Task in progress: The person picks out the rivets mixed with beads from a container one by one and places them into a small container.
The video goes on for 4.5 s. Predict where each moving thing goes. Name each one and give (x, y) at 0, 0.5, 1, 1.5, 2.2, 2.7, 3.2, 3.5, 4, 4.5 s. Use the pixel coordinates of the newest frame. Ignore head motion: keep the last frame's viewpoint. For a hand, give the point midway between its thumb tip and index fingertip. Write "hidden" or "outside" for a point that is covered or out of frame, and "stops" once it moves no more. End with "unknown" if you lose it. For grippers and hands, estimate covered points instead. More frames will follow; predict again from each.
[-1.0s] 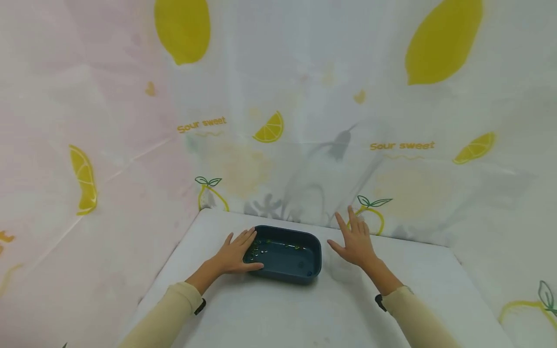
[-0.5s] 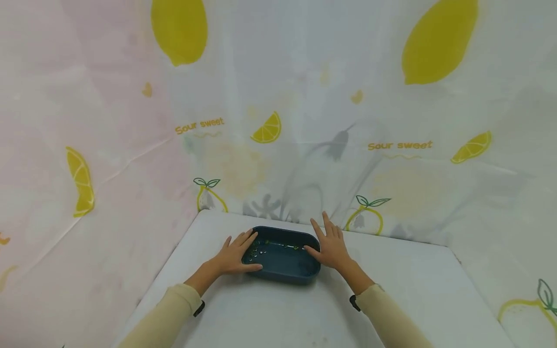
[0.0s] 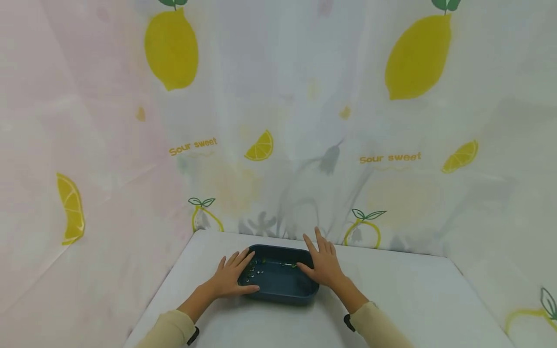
right hand: (297, 248) (291, 252) (283, 256) (280, 256) (268, 259) (262, 259) (256, 262) stops

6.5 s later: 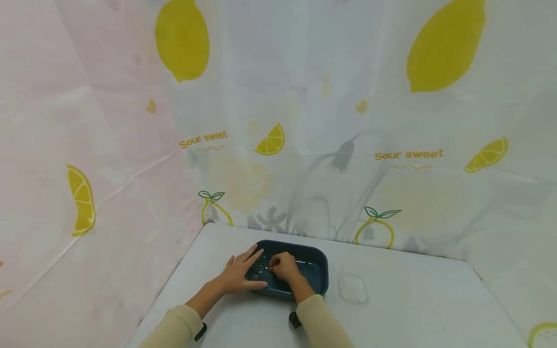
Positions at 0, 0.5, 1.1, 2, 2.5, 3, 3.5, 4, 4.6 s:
small metal rivet: (268, 268) (268, 268) (267, 268) (273, 262) (289, 253) (301, 253) (309, 251) (324, 253) (339, 254)
right hand: (264, 269) (263, 269) (262, 270) (269, 262) (284, 253) (296, 253) (305, 252) (319, 256) (335, 255)

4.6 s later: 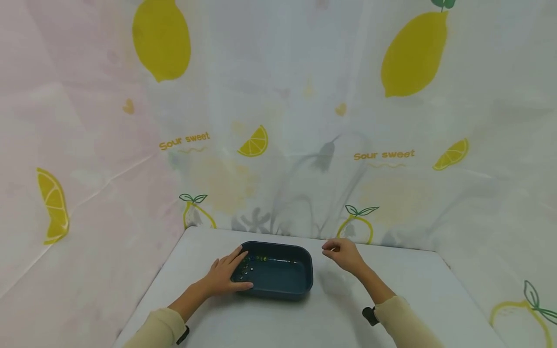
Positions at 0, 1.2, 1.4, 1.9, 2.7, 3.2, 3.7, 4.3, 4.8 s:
small metal rivet: (323, 251) (337, 259) (336, 262) (336, 264) (335, 267) (334, 279) stops
right hand: (319, 252) (333, 259) (332, 262) (333, 264) (332, 267) (332, 267) (332, 267) (339, 258) (339, 252)

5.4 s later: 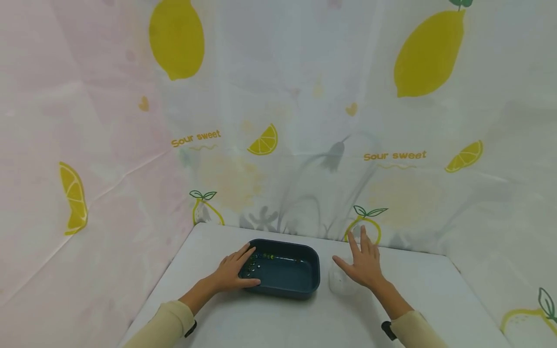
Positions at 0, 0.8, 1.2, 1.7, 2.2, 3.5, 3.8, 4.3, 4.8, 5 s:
right hand: (338, 245) (318, 242) (312, 243) unknown

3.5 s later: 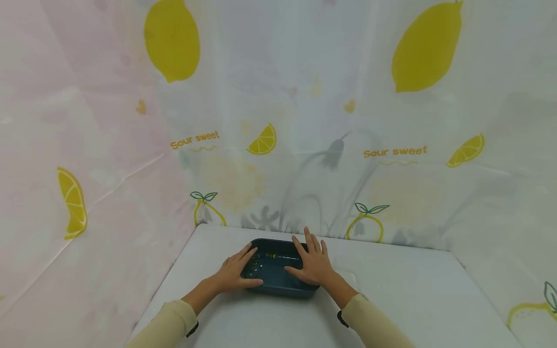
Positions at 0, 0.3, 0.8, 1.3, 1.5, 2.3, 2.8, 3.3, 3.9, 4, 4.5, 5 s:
right hand: (284, 253) (278, 254) (271, 259) (270, 261) (269, 260) (263, 261) (255, 261) (255, 263) (251, 265) (253, 265) (253, 269) (254, 270)

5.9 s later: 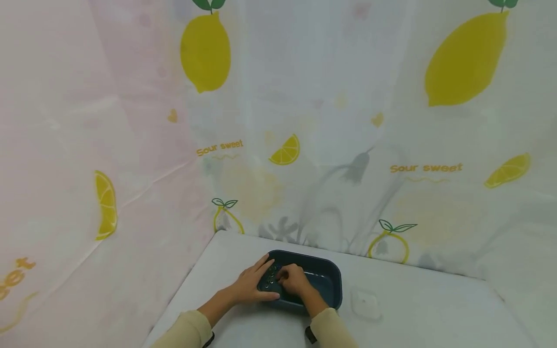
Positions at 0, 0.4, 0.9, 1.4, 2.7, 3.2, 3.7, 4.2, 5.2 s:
small metal rivet: (278, 280) (278, 281) (278, 280) (277, 279) (282, 272) (280, 269) (282, 269) (285, 268) (306, 266)
right hand: (274, 282) (272, 281) (273, 283) (272, 280) (276, 273) (274, 270) (277, 269) (280, 268) (302, 263)

